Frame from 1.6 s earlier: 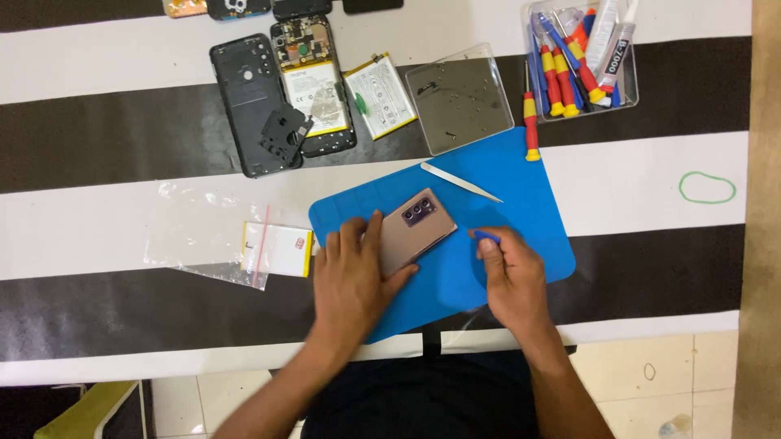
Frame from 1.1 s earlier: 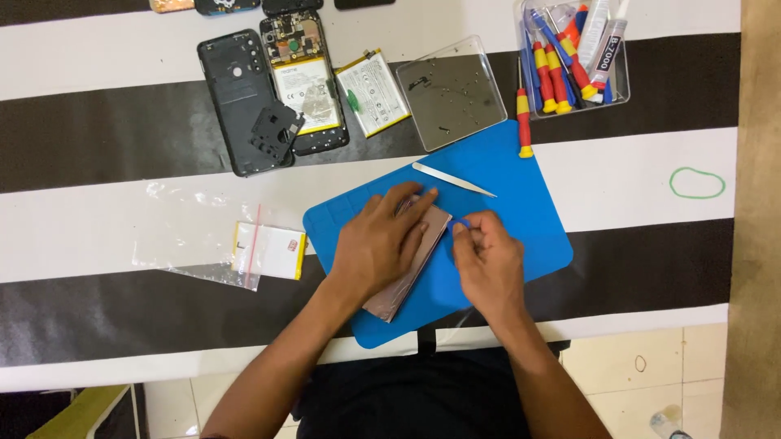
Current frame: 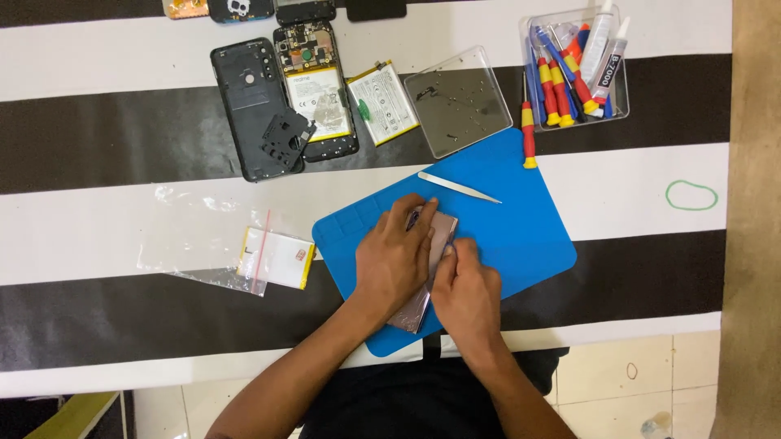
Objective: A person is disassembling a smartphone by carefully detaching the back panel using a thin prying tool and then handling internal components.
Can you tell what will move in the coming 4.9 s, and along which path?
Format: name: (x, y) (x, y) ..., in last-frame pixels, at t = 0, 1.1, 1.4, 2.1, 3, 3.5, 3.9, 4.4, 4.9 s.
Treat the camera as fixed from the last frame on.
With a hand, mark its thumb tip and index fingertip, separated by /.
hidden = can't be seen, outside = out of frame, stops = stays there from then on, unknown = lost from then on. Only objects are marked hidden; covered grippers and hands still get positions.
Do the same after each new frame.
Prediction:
blue plastic prying pick: (449, 248) (440, 271) (435, 289) (445, 266) (449, 236) (447, 243) (443, 260) (419, 322) (543, 288)
left hand: (428, 225)/(436, 200) (426, 226)/(432, 199) (427, 225)/(433, 198) (421, 225)/(434, 203) (417, 226)/(434, 206) (417, 223)/(434, 207) (416, 223)/(433, 207) (419, 223)/(431, 203) (463, 274)/(407, 212)
right hand: (452, 249)/(448, 255) (442, 274)/(439, 283) (434, 293)/(432, 301) (448, 267)/(436, 278) (452, 227)/(451, 229) (451, 234)/(450, 237) (449, 253)/(445, 254) (423, 309)/(427, 320) (551, 290)/(536, 286)

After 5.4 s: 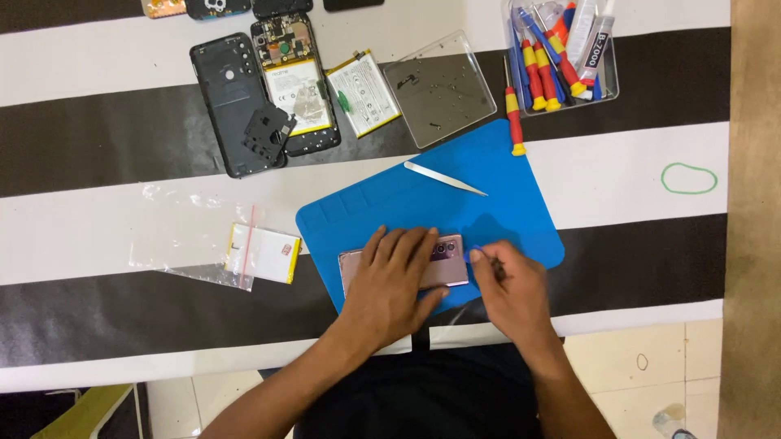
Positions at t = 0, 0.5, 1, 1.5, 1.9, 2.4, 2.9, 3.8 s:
blue plastic prying pick: (476, 251) (475, 248) (471, 248) (467, 227) (471, 251) (473, 266) (467, 283) (442, 253)
left hand: (440, 293)/(437, 233) (442, 285)/(434, 234) (442, 286)/(433, 236) (443, 285)/(434, 234) (441, 282)/(433, 234) (443, 285)/(434, 234) (450, 287)/(430, 235) (405, 296)/(367, 251)
right hand: (475, 253)/(476, 268) (481, 245)/(475, 264) (476, 243)/(470, 257) (471, 222)/(464, 237) (475, 250)/(468, 268) (477, 266)/(470, 281) (476, 284)/(474, 292) (445, 249)/(444, 268)

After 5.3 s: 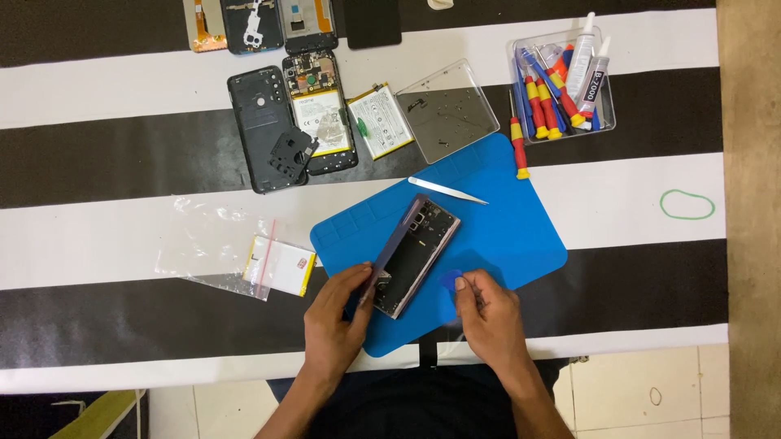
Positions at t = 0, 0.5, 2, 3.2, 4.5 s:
bronze smartphone body: (414, 259) (414, 259) (414, 259) (420, 261) (433, 268)
bronze phone back panel with black inside: (392, 249) (372, 241) (375, 231) (379, 248) (393, 269)
blue plastic prying pick: (453, 280) (450, 281) (436, 272) (459, 242) (410, 245)
left hand: (371, 294)/(369, 271) (355, 279)/(353, 261) (362, 233)/(354, 205) (378, 318)/(366, 281) (387, 240)/(382, 267)
right hand: (459, 284)/(456, 298) (456, 283)/(454, 298) (442, 276)/(442, 286) (457, 252)/(463, 252) (413, 252)/(417, 269)

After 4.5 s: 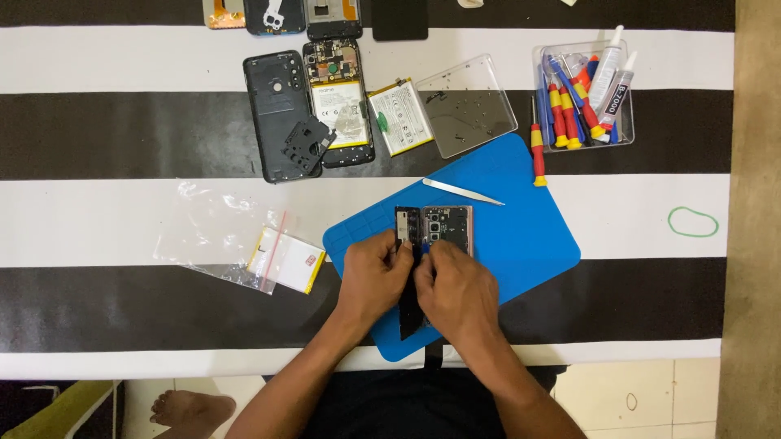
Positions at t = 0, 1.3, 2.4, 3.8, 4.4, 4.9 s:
bronze phone back panel with black inside: (408, 271) (410, 276) (409, 277) (431, 252) (362, 249) (366, 251)
blue plastic prying pick: (425, 248) (424, 223) (425, 298) hidden (513, 263) (513, 263)
metal tweezers: (463, 191) (463, 191) (463, 191) (463, 191) (462, 193) (495, 297)
left hand: (403, 241)/(396, 268) (406, 244)/(399, 272) (403, 243)/(399, 273) (314, 271)/(343, 222) (362, 257)/(355, 219) (457, 316)/(458, 277)
right hand: (428, 255)/(431, 272) (428, 229)/(437, 250) (428, 304)/(439, 327) (492, 213)/(478, 216) (483, 205)/(485, 199) (489, 300)/(489, 295)

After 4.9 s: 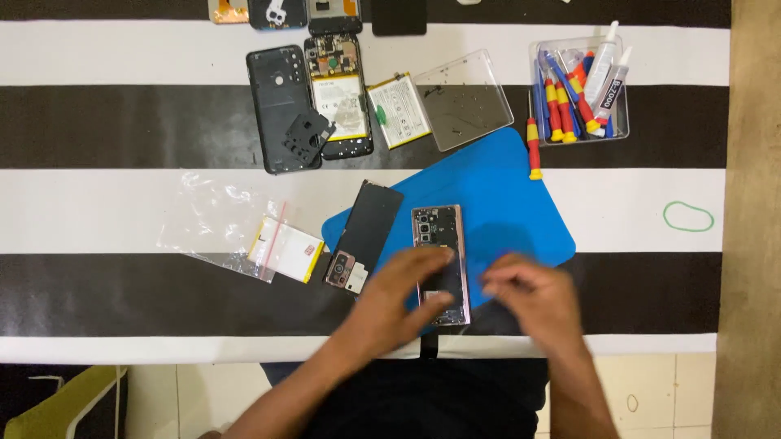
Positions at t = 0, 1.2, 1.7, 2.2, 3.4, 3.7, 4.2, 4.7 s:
bronze smartphone body: (441, 265) (438, 261) (438, 266) (451, 270) (451, 242) stops
metal tweezers: (491, 284) (489, 298) (524, 242) (526, 261) (465, 304) (489, 303) (479, 266) (470, 249)
left hand: (451, 300)/(453, 261) (430, 222)/(427, 196) (398, 256)/(384, 237) (405, 287)/(411, 231) (459, 310)/(467, 293) (471, 300)/(472, 288) (437, 270)/(432, 234) (425, 266)/(416, 233)
right hand: (484, 287)/(485, 282) (494, 317)/(482, 336) (520, 269)/(508, 280) (516, 287)/(499, 293) (458, 308)/(452, 301) (478, 313)/(482, 298) (488, 280)/(483, 271) (469, 250)/(469, 246)

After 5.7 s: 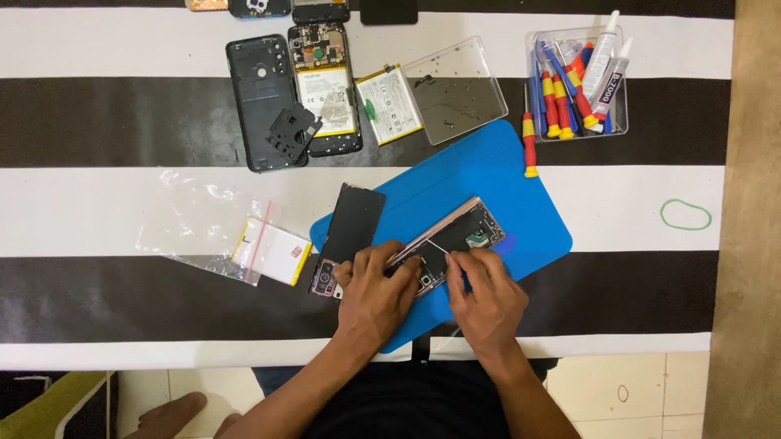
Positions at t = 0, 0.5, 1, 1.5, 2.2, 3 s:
metal tweezers: (454, 257) (450, 259) (441, 267) (437, 269) (431, 274) (423, 277)
left hand: (418, 268)/(419, 258) (418, 270)/(406, 238) (419, 271)/(402, 241) (419, 270)/(402, 241) (381, 267)/(389, 245) (403, 286)/(392, 251)
right hand: (449, 256)/(450, 251) (447, 258)/(447, 255) (436, 266)/(433, 264) (430, 268)/(433, 263) (425, 273)/(427, 269) (415, 273)/(417, 276)

